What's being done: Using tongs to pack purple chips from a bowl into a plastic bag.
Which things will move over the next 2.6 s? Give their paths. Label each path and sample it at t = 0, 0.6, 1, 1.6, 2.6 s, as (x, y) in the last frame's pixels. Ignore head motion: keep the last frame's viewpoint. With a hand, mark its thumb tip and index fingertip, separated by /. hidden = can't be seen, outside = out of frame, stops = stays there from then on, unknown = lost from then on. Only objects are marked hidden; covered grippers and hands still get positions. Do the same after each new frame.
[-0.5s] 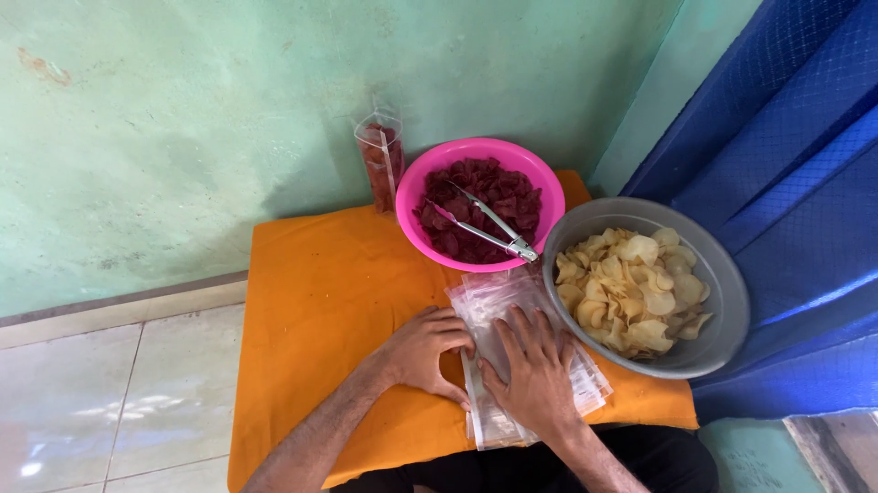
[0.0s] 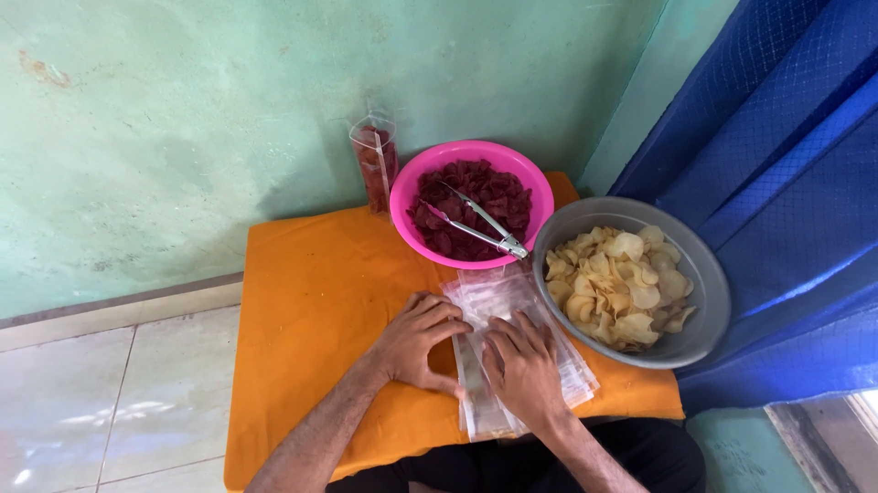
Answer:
left hand: (462, 401)/(467, 331) (479, 321)/(470, 324) (476, 296)/(457, 276) (487, 306)/(487, 294) (444, 285)/(460, 288)
right hand: (488, 351)/(489, 335) (486, 336)/(490, 339) (479, 345)/(485, 345) (482, 349)/(483, 340) (512, 345)/(533, 307)

